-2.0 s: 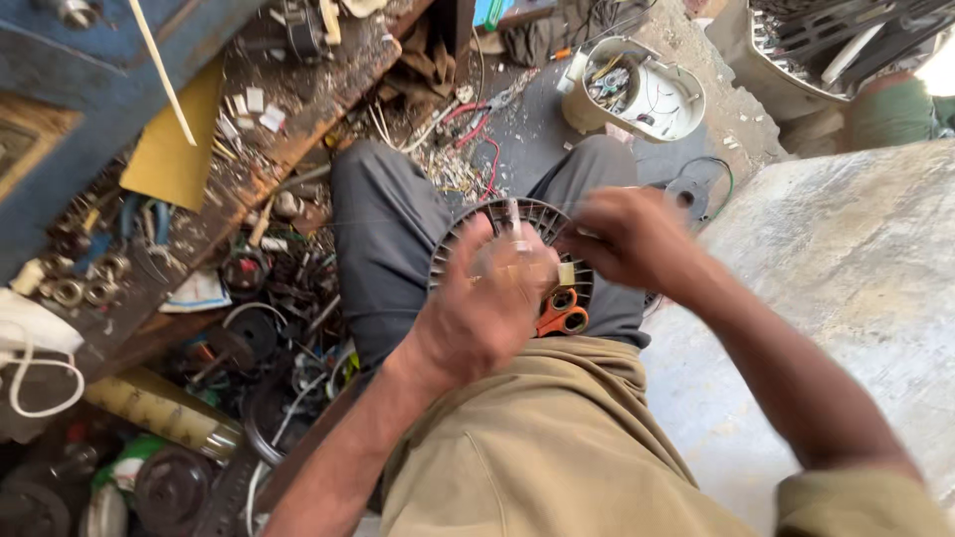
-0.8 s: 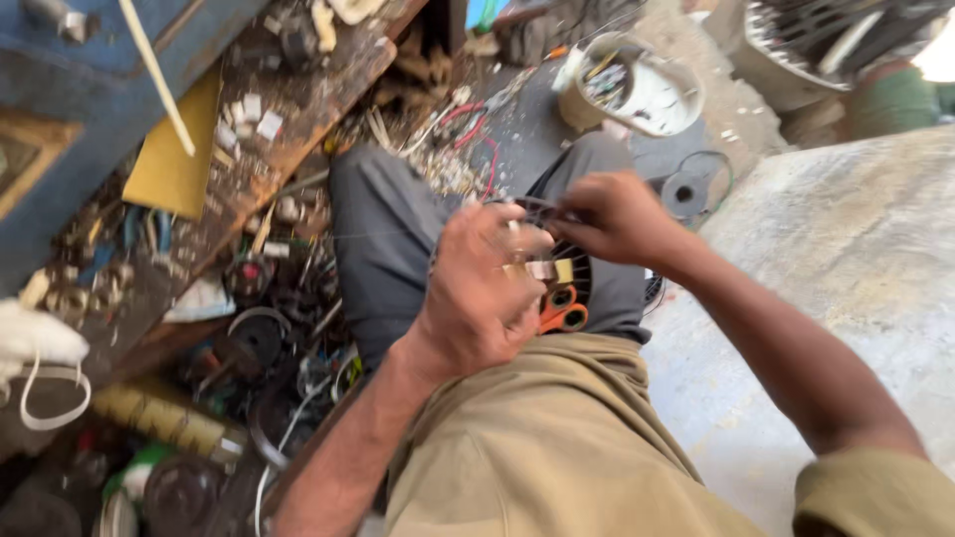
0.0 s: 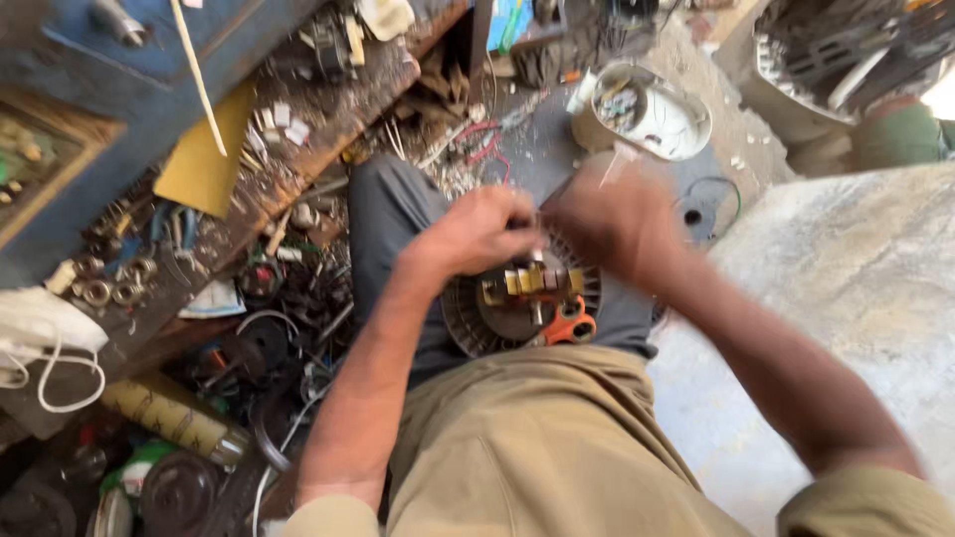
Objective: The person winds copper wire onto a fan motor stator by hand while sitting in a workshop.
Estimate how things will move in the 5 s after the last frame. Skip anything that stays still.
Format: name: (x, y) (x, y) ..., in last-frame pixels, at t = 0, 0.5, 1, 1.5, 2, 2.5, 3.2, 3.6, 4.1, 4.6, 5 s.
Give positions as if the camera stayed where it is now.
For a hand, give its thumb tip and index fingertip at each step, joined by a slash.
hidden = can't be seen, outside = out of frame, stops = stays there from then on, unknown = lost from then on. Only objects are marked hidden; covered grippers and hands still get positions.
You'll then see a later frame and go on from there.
thin copper winding wire: hidden hidden hidden (550, 228) (536, 279) (522, 330) (531, 333) (536, 335) (532, 292) (529, 247) (526, 210)
left hand: (538, 232)/(529, 223) (540, 230)/(534, 222) (553, 257)/(549, 247) (530, 270)/(532, 258) (540, 295)/(549, 285) (517, 252)/(523, 242) (533, 317)/(540, 289) (517, 264)/(525, 253) (526, 239)/(531, 229) (552, 230)/(537, 216) (538, 280)/(539, 266)
right hand: (573, 229)/(570, 221) (550, 207)/(552, 204) (558, 204)/(564, 195) (571, 234)/(575, 222) (611, 282)/(598, 266) (575, 337)/(573, 332) (591, 296)/(596, 291) (580, 328)/(570, 321) (571, 281)/(566, 276) (565, 235)/(562, 228) (552, 230)/(552, 221)

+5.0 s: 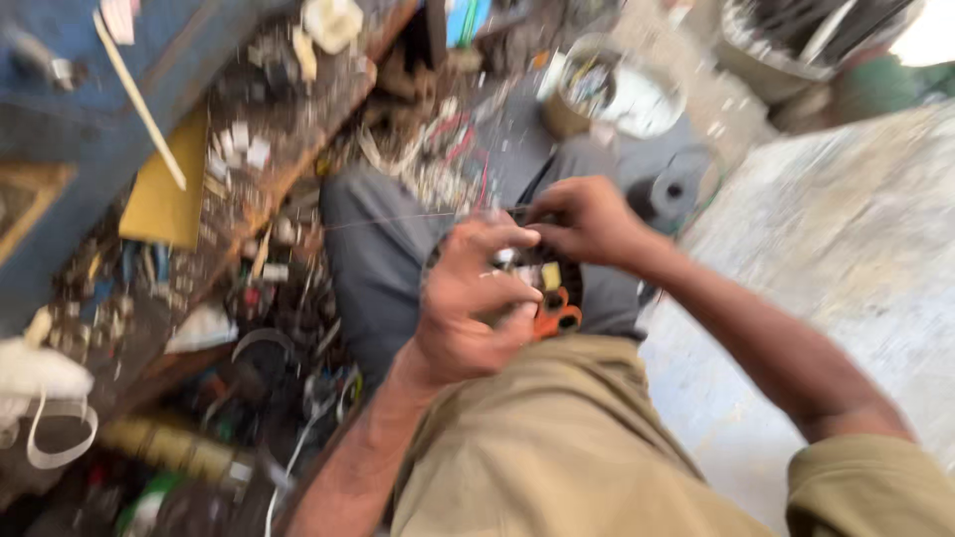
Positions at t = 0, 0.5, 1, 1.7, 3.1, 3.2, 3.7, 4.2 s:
thin copper winding wire: (507, 210) (555, 207) (542, 207) (523, 206) hidden hidden (531, 341) hidden
left hand: (522, 288)/(522, 273) (521, 323)/(530, 302) (526, 297)/(534, 290) (527, 286)/(533, 255) (511, 248)/(518, 238) (514, 266)/(522, 245) (509, 257)/(518, 248) (522, 251)/(524, 236)
right hand: (536, 229)/(535, 220) (577, 249)/(582, 245) (585, 301)/(578, 293) (548, 219)/(556, 211) (564, 301)/(551, 292) (595, 308)/(578, 298) (574, 330)/(563, 326) (563, 292)/(559, 282)

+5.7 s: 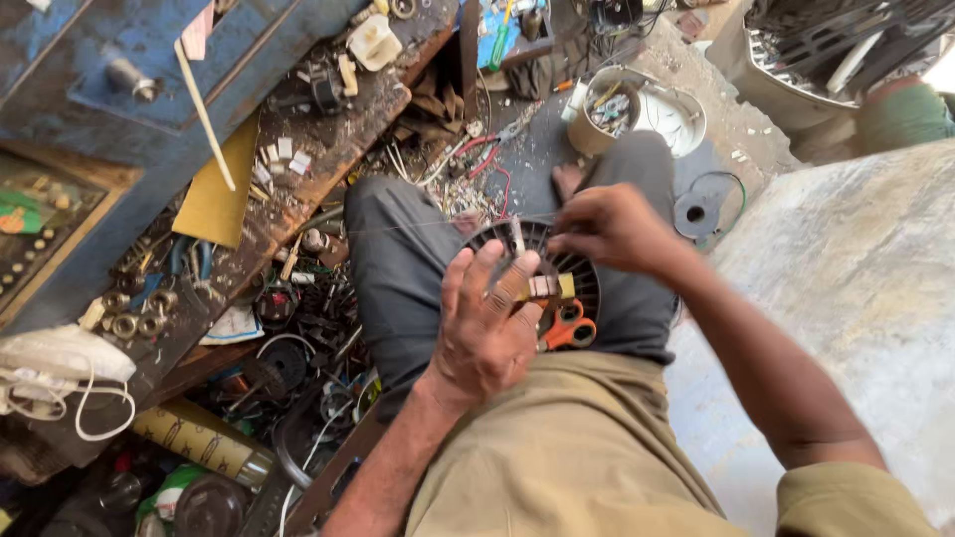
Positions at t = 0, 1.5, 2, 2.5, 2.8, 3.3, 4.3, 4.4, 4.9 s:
fan motor stator with steel shaft and yellow insulation: (531, 288) (530, 280) (523, 293) (529, 302) (522, 306) (523, 299) (528, 311) stops
thin copper winding wire: (534, 224) hidden hidden hidden (564, 244) (539, 201) hidden hidden hidden
left hand: (540, 311)/(539, 299) (519, 288)/(524, 274) (520, 260)/(521, 250) (540, 255)/(527, 243) (539, 322)/(545, 304) (522, 323)/(506, 255) (525, 324)/(525, 302) (526, 328)/(525, 307) (521, 322)/(515, 298)
right hand: (557, 240)/(563, 228) (595, 325)/(595, 327) (563, 328)/(553, 320) (560, 253)/(561, 256) (589, 289)/(585, 279) (559, 247)/(558, 220) (556, 306)/(527, 285) stops

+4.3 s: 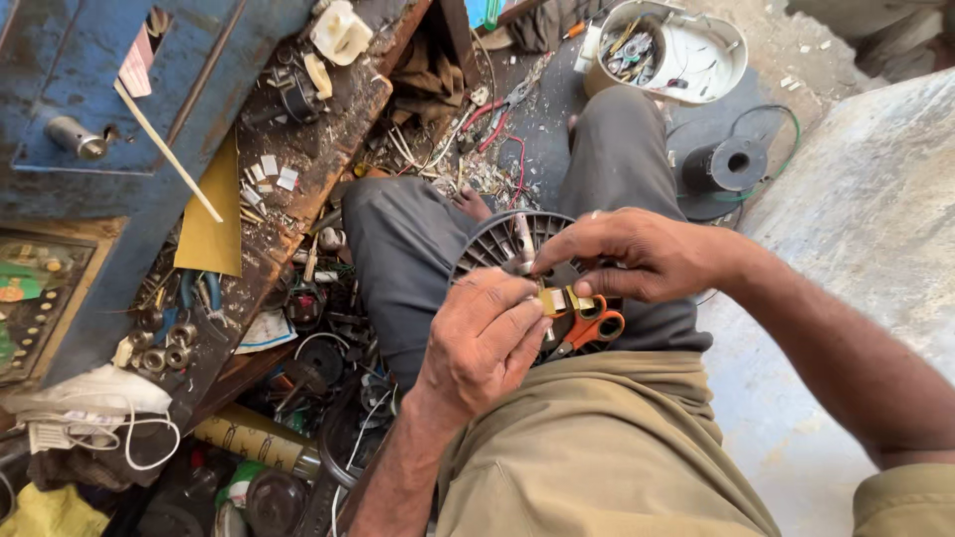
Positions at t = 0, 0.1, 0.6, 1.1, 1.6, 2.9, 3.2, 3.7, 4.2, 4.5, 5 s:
fan motor stator with steel shaft and yellow insulation: (546, 300) (547, 299) (551, 294) (553, 301) (540, 309) (550, 286) (549, 277) (544, 286) (551, 287) (544, 282) (547, 277)
thin copper winding wire: hidden hidden hidden hidden hidden (553, 212) (552, 204) (551, 192) (551, 243) hidden hidden
left hand: (544, 315)/(539, 293) (546, 318)/(540, 298) (539, 314)/(528, 290) (514, 288)/(511, 263) (517, 222)/(519, 218) (558, 296)/(549, 284) (534, 249)/(539, 238) (528, 292)/(520, 276) (553, 303)/(549, 283) (548, 232)/(546, 222) (547, 248)/(545, 237)
right hand: (578, 290)/(543, 269) (576, 292)/(542, 277) (577, 288)/(541, 274) (589, 285)/(550, 285) (593, 291)/(542, 288) (567, 222)/(568, 213) (586, 314)/(587, 310) (554, 184)/(555, 176) (543, 207)/(547, 197) (570, 229)/(572, 226) (551, 187)/(554, 176)

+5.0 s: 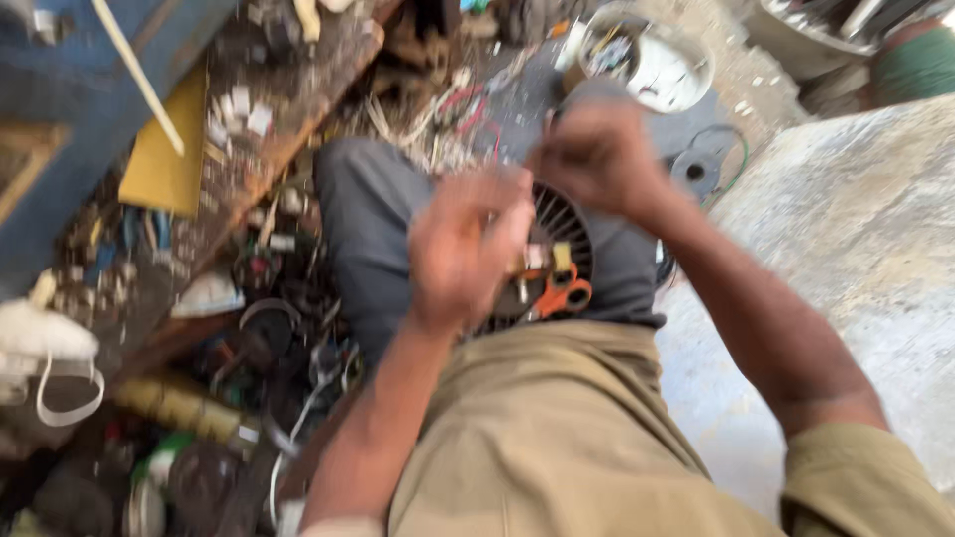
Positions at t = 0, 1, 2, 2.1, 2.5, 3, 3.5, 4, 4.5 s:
thin copper winding wire: hidden hidden hidden (527, 316) (529, 252) (533, 164) (530, 191) hidden hidden
left hand: (531, 231)/(529, 221) (537, 287)/(545, 275) (506, 219)/(509, 208) (504, 254)/(513, 248) (537, 219)/(533, 208) (551, 236)/(536, 224) (548, 249)/(538, 235) (537, 280)/(540, 264) (536, 286)/(548, 271)
right hand: (535, 176)/(539, 166) (593, 278)/(592, 271) (557, 280)/(553, 277) (585, 313)/(575, 304) (552, 205)/(559, 198) (542, 190)/(551, 185) (548, 197)/(550, 185) (583, 220)/(589, 212) (601, 280)/(585, 273)

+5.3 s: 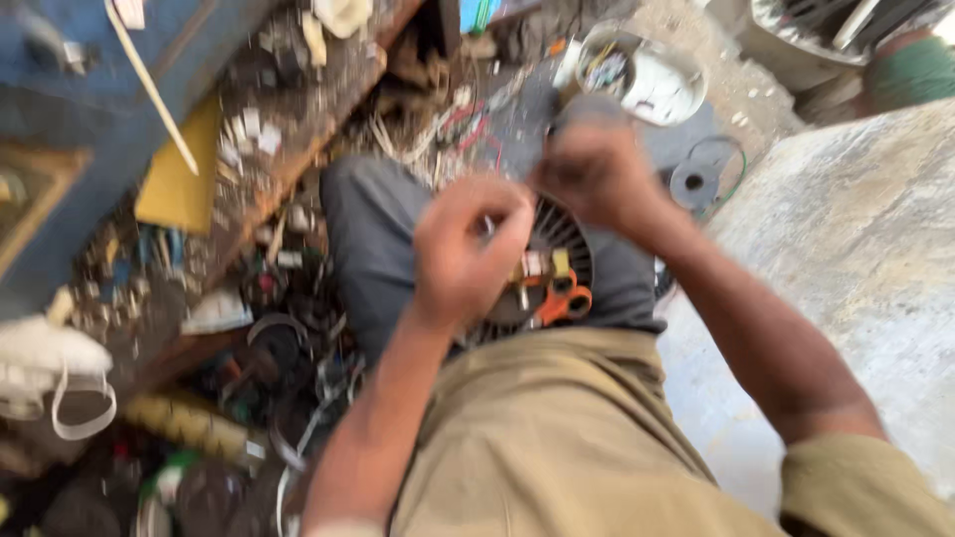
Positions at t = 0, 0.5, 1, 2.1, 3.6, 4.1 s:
thin copper winding wire: hidden (532, 198) (569, 195) hidden hidden hidden
left hand: (536, 238)/(534, 227) (544, 270)/(551, 255) (522, 286)/(533, 271) (534, 217)/(527, 208) (495, 303)/(494, 285) (514, 282)/(522, 270)
right hand: (538, 187)/(546, 180) (549, 212)/(549, 203) (566, 264)/(563, 255) (545, 211)/(551, 207) (533, 233)/(536, 219) (554, 258)/(532, 241)

